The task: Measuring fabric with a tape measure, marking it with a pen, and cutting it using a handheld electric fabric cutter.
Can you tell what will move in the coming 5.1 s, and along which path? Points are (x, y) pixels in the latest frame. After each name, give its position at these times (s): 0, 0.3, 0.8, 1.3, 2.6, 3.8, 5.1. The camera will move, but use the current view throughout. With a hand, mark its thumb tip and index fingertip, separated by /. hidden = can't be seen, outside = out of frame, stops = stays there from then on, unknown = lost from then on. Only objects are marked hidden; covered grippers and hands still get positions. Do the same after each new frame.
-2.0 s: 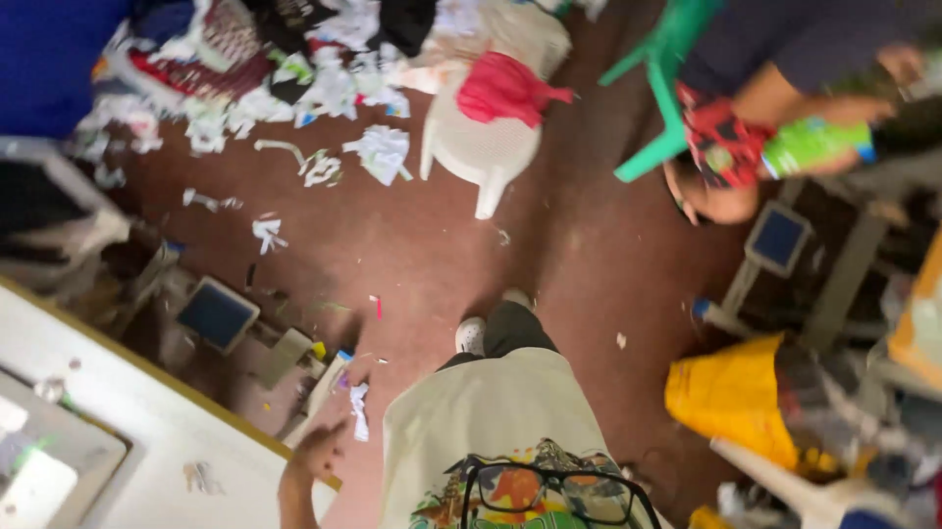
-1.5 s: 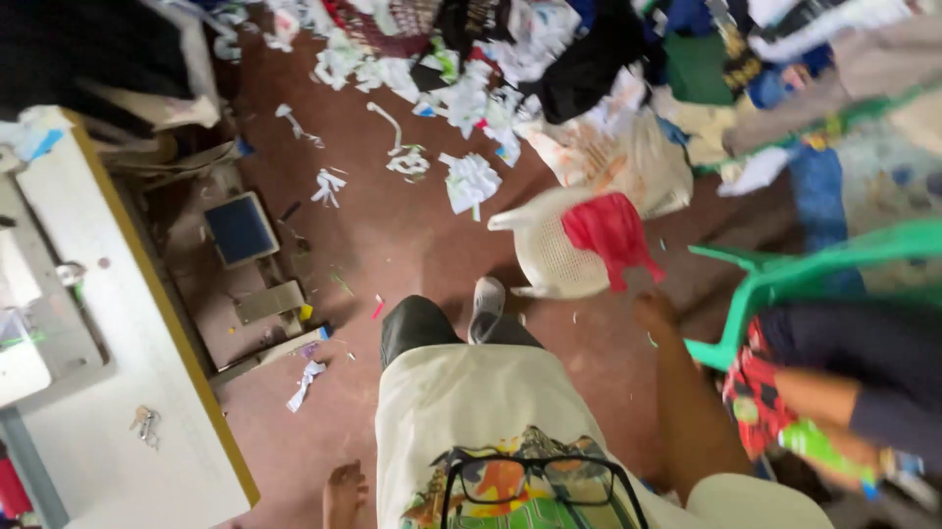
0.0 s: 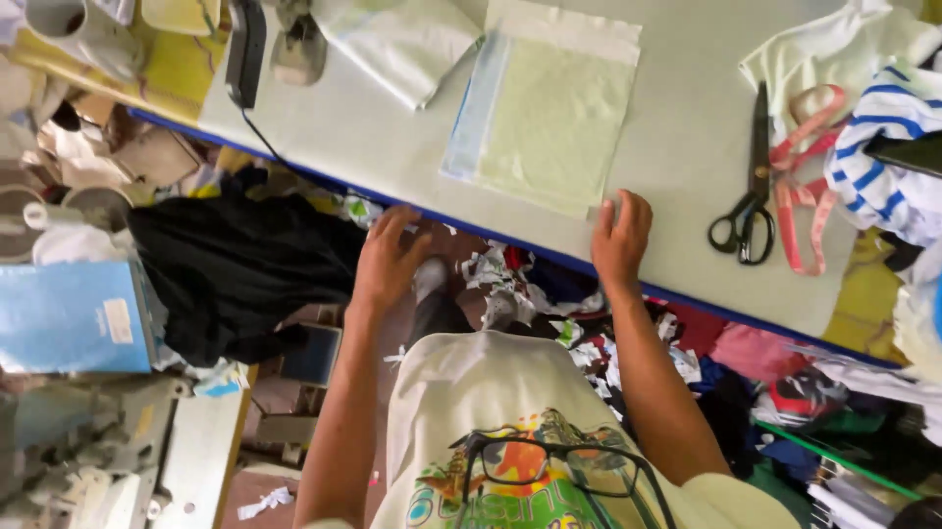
folded pale green and white fabric with curved stripes: (395, 32) outside outside stops
rectangular pale green fabric panel with white and blue borders: (545, 106) (545, 106) (545, 106) (549, 101) (546, 102) (560, 94) (556, 92)
left hand: (428, 237)/(418, 214) (436, 85)/(429, 52) (460, 160)/(462, 150) (455, 174)/(458, 171) (442, 175)/(442, 175) (522, 79)/(514, 39) (530, 35)/(519, 10)
right hand: (607, 202)/(621, 192) (607, 200)/(619, 193) (586, 213)/(609, 185) (586, 206)/(586, 201) (571, 216)/(572, 217) (603, 107)/(623, 82) unknown

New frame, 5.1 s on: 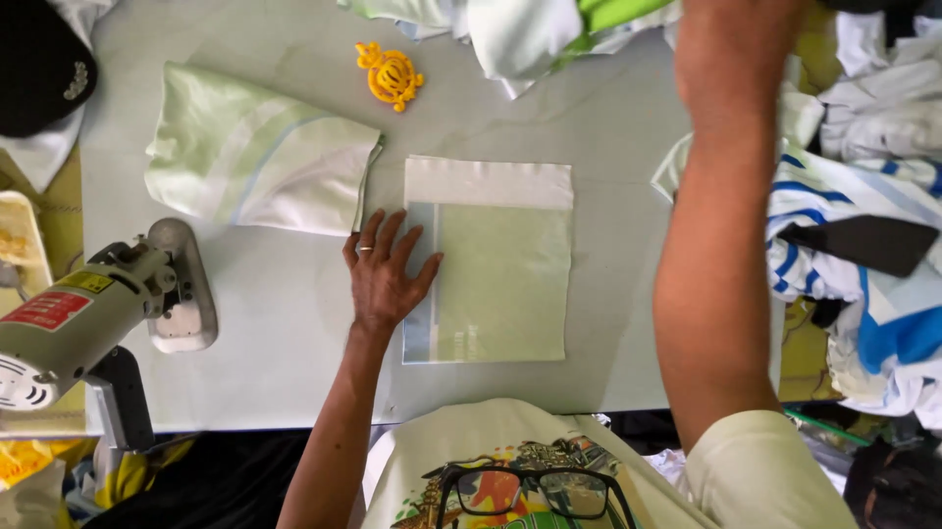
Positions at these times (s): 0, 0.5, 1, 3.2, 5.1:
bright green fabric with blue and white trim: hidden hidden (726, 223) (604, 57) (604, 57)
left hand: (439, 251)/(420, 229) (658, 359)/(613, 221) (577, 295)/(585, 277) (392, 283)/(372, 270) (400, 286)/(380, 272)

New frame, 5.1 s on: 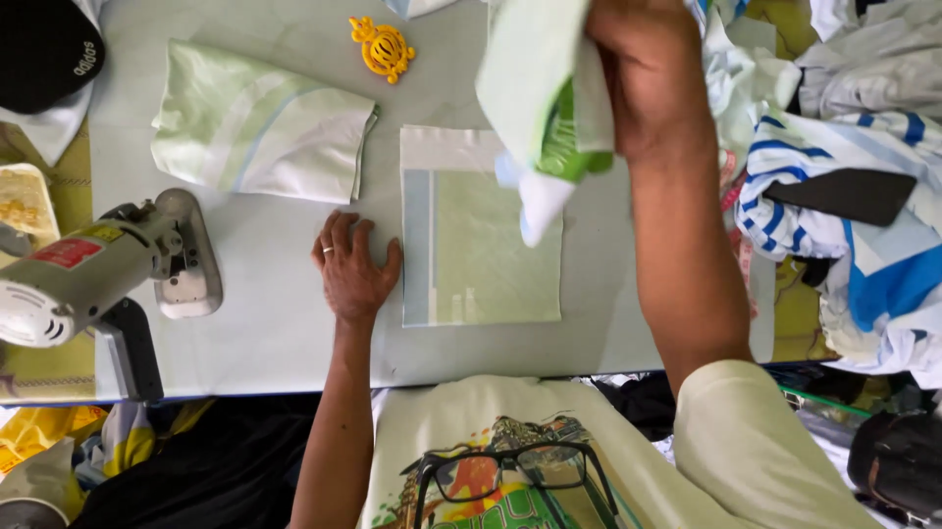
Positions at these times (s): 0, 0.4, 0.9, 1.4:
white, pale blue and green fabric scrap: hidden (554, 277) (548, 202) (532, 83)

